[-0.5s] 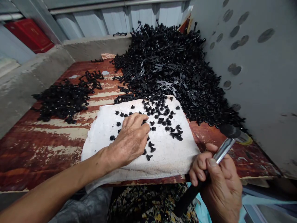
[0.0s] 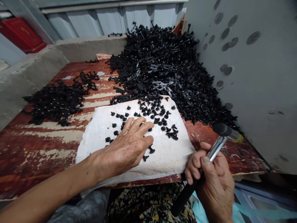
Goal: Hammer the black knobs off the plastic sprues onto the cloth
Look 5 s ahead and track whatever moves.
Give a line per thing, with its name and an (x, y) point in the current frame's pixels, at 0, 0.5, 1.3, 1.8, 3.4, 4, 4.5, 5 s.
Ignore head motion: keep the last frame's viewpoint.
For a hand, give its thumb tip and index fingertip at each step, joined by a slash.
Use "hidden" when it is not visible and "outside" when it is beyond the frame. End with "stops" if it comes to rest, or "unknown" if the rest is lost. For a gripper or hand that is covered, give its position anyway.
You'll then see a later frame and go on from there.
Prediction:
left hand: (141, 143)/(146, 147) (145, 141)/(151, 142) (146, 145)/(157, 144) (149, 148)/(156, 150) (139, 158)/(145, 158) (136, 115)/(140, 118) (127, 117)/(129, 122) (130, 123)/(136, 126)

